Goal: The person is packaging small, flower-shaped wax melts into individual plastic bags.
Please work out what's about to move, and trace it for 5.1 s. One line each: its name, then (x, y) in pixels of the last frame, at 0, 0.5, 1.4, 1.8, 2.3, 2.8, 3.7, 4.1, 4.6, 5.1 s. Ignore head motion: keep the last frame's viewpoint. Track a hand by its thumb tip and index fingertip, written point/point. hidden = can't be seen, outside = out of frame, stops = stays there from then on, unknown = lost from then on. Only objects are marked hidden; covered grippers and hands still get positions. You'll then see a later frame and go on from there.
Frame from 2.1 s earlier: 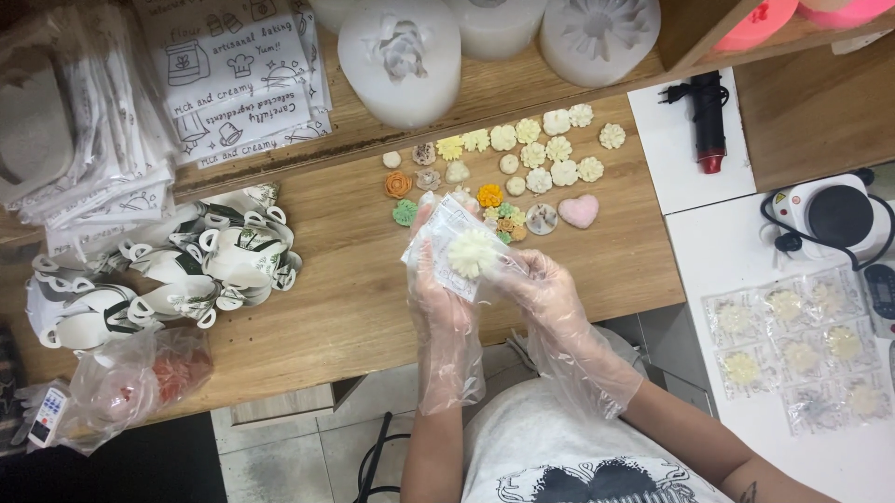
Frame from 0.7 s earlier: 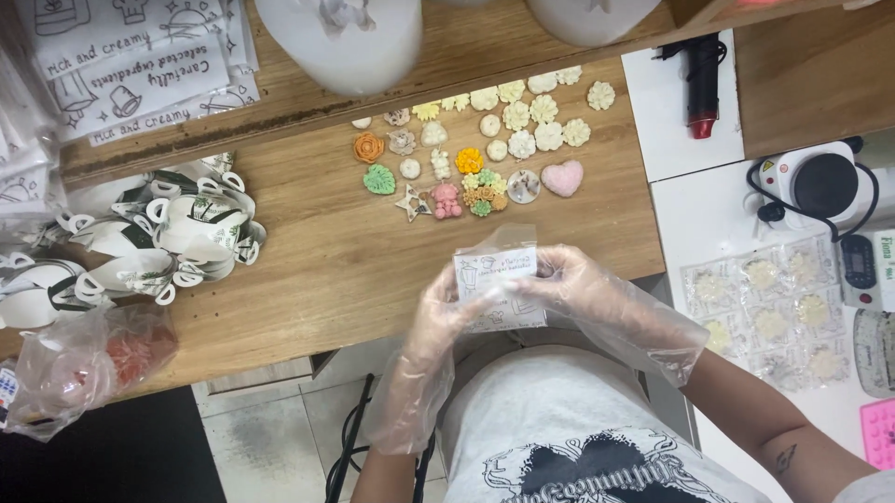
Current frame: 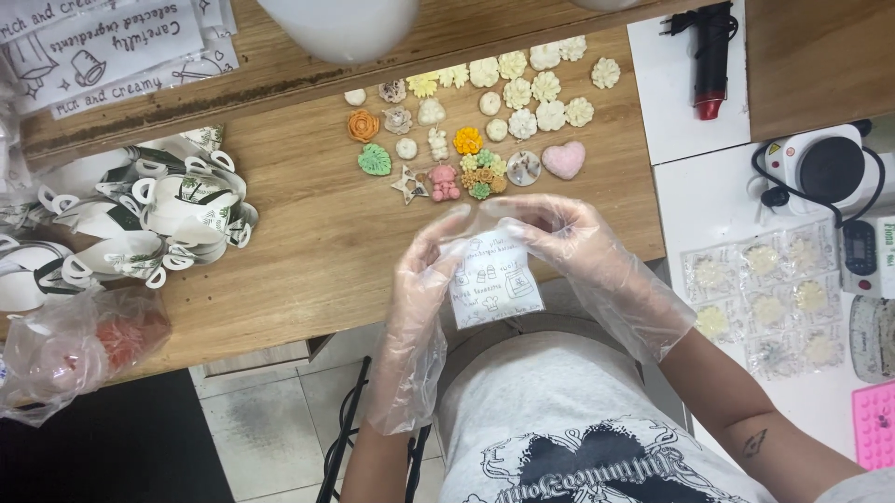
printed plastic bag: (492, 279) (502, 286) (494, 300) (505, 324) (577, 244) (629, 282) (850, 413) (848, 415) (790, 378) (801, 366)
cream flower wax melt: hidden hidden hidden hidden hidden (632, 301) (849, 416) (846, 406) (789, 376) (800, 365)
left hand: (463, 248)/(464, 219) (458, 261)/(472, 253) (478, 278)/(477, 242) (477, 300)/(485, 274) (544, 314)/(532, 203) (627, 319)/(634, 308) (851, 429)/(841, 457) (850, 442)/(825, 447) (778, 359)/(776, 357) (798, 345)/(789, 346)
right hand: (510, 230)/(495, 210) (544, 246)/(536, 248) (502, 282)/(492, 252) (524, 297)/(529, 278) (598, 257)/(618, 253) (729, 285)/(744, 285) (875, 435)/(838, 433) (876, 431)/(869, 431) (828, 398)/(817, 392) (838, 387)/(824, 379)

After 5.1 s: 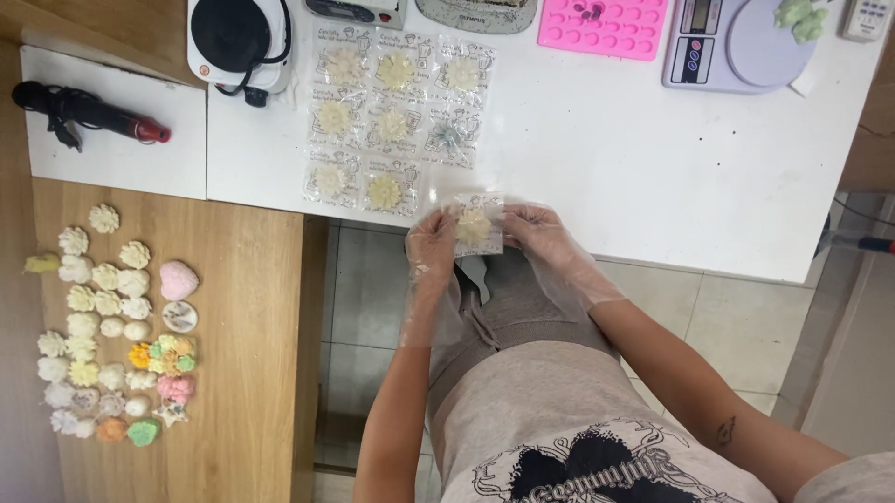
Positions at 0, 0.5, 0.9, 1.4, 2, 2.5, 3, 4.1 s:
printed plastic bag: (474, 225) (464, 201) (455, 203) (455, 199) (490, 230) stops
cream flower wax melt: (473, 225) (464, 202) (455, 203) (455, 199) (490, 230) stops
left hand: (454, 212)/(458, 209) (420, 221)/(407, 208) (461, 261)/(456, 250) (451, 273)/(444, 262) (552, 374)/(550, 386) outside outside outside
right hand: (499, 219)/(491, 218) (487, 195)/(481, 196) (478, 197)/(477, 201) (483, 192)/(483, 194) (467, 303)/(455, 283) outside/(263, 448) outside outside

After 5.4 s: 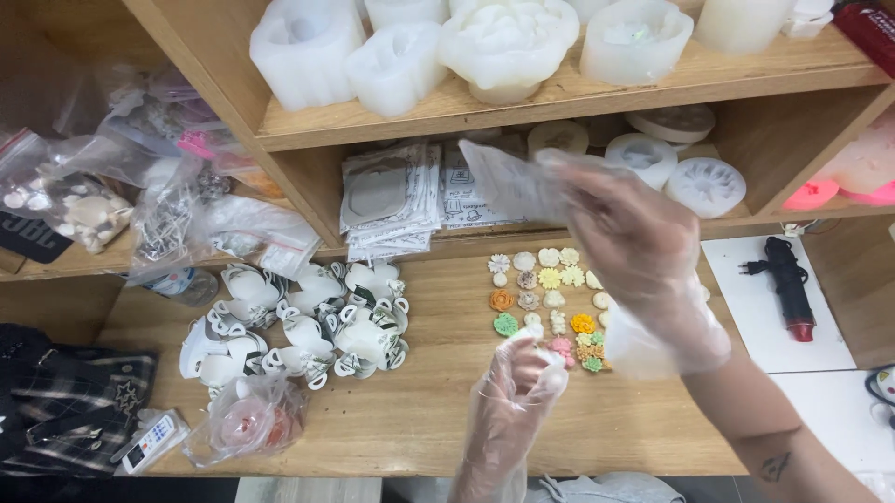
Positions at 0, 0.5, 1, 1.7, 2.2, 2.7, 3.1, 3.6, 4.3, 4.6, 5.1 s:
printed plastic bag: (512, 182) (567, 298) (543, 292) (559, 414) (592, 418) (579, 424) (579, 392) (574, 414) (576, 415) (581, 412) (603, 413)
left hand: (561, 375)/(539, 335) (541, 313)/(530, 287) (541, 317)/(540, 317) (560, 385)/(568, 367) (575, 399)/(573, 404) (565, 403)/(561, 406) (583, 387)/(560, 330) (569, 412)/(564, 407) (561, 402)/(552, 392) (572, 398)/(563, 381) (598, 399)/(599, 377)
right hand: (558, 202)/(546, 178) (601, 316)/(615, 262) (575, 333)/(590, 298) (552, 386)/(548, 374) (605, 358)/(606, 360) (614, 405)/(617, 398) (616, 386)/(619, 393) (617, 399)/(617, 375) (621, 413)/(604, 383) (625, 414)/(610, 391) (646, 425)/(631, 399)

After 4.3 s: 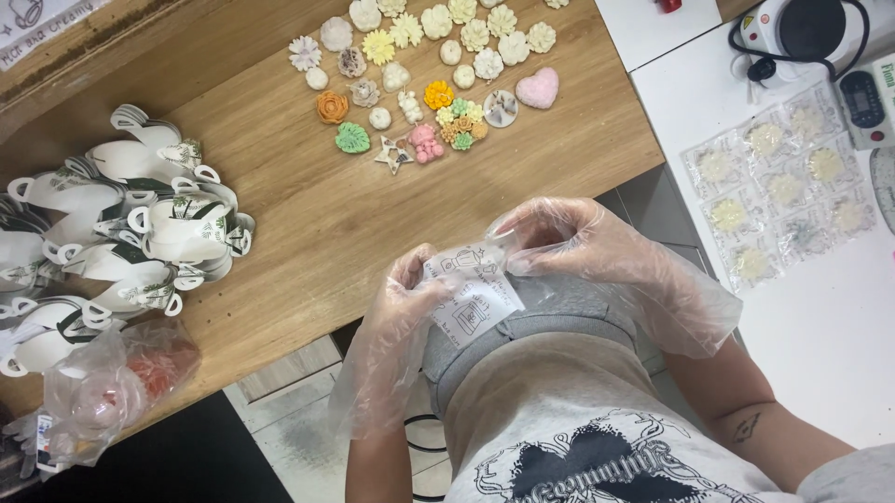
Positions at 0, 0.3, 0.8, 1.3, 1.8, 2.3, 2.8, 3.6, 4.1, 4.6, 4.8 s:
printed plastic bag: (473, 292) (477, 287) (502, 273) (547, 222) (513, 236) (483, 247) (467, 247) (379, 291) (348, 328) (345, 343) (344, 338)
pale yellow daisy wax melt: (406, 31) (406, 31) (406, 31) (406, 31) (406, 31) (406, 31) (406, 31) (406, 31) (406, 31) (387, 61) (382, 63)
left hand: (453, 282)/(443, 271) (462, 278)/(449, 256) (493, 263)/(490, 228) (519, 213)/(484, 147) (479, 209)/(474, 170) (464, 221)/(455, 188) (451, 232)/(441, 205) (322, 275)/(345, 259) (295, 324)/(313, 304) (294, 337)/(311, 319) (292, 337)/(311, 316)
right hand: (520, 271)/(496, 238) (526, 266)/(506, 239) (552, 264)/(532, 234) (572, 231)/(575, 219) (535, 273)/(533, 248) (510, 259)/(492, 235) (496, 258)/(480, 223) (435, 91)/(444, 63) (389, 55)/(396, 50) (388, 67)/(394, 24) (384, 69)/(399, 50)

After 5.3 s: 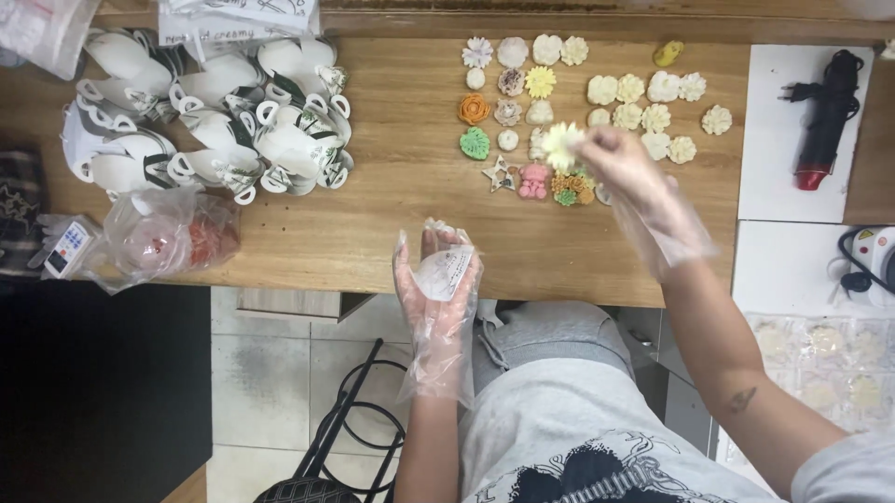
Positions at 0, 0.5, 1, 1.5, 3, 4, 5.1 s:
printed plastic bag: (443, 272) (489, 251) (538, 261) (577, 275) outside outside outside
pale yellow daisy wax melt: (562, 145) (519, 284) (528, 265) (560, 260) hidden hidden hidden
left hand: (402, 237)/(427, 232) (448, 211)/(472, 193) (514, 226)/(531, 192) (559, 244)/(585, 200) outside outside outside
right hand: (567, 143)/(572, 157) (543, 291)/(542, 301) (558, 294)/(542, 292) (582, 295)/(584, 301) outside outside outside

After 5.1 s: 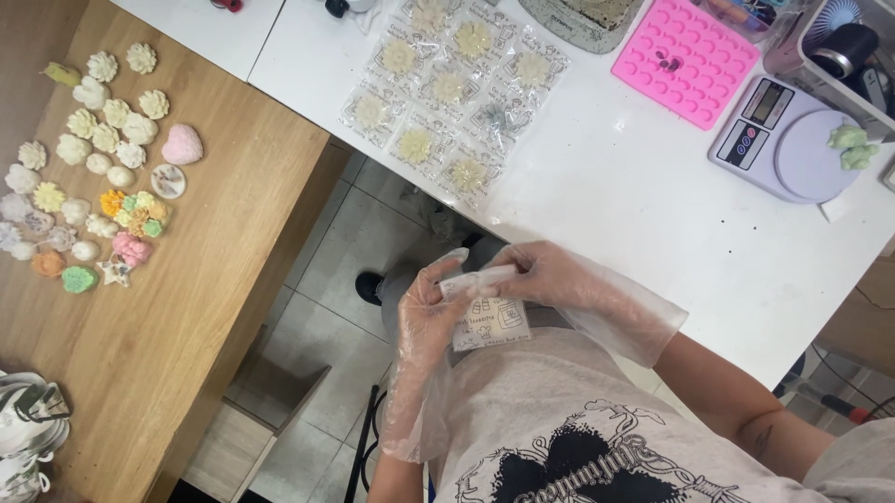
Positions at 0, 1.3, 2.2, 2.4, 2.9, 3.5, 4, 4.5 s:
printed plastic bag: (487, 309) (459, 265) (452, 250) (454, 257) (451, 261) (473, 234) (575, 96) (564, 82)
pale yellow daisy wax melt: hidden hidden (446, 248) (446, 254) (449, 257) (473, 228) (574, 93) (562, 80)
left hand: (471, 294)/(459, 262) (442, 310)/(444, 259) (434, 268)/(449, 269) (429, 269)/(445, 265) (421, 275)/(423, 278) (444, 240)/(452, 243) (448, 248)/(443, 250) (446, 248)/(437, 245)
right hand: (492, 286)/(486, 260) (496, 262)/(483, 240) (484, 251)/(478, 253) (485, 256)/(481, 257) (482, 265)/(461, 247) (496, 234)/(483, 212) (587, 100)/(594, 76) (577, 88)/(608, 64)

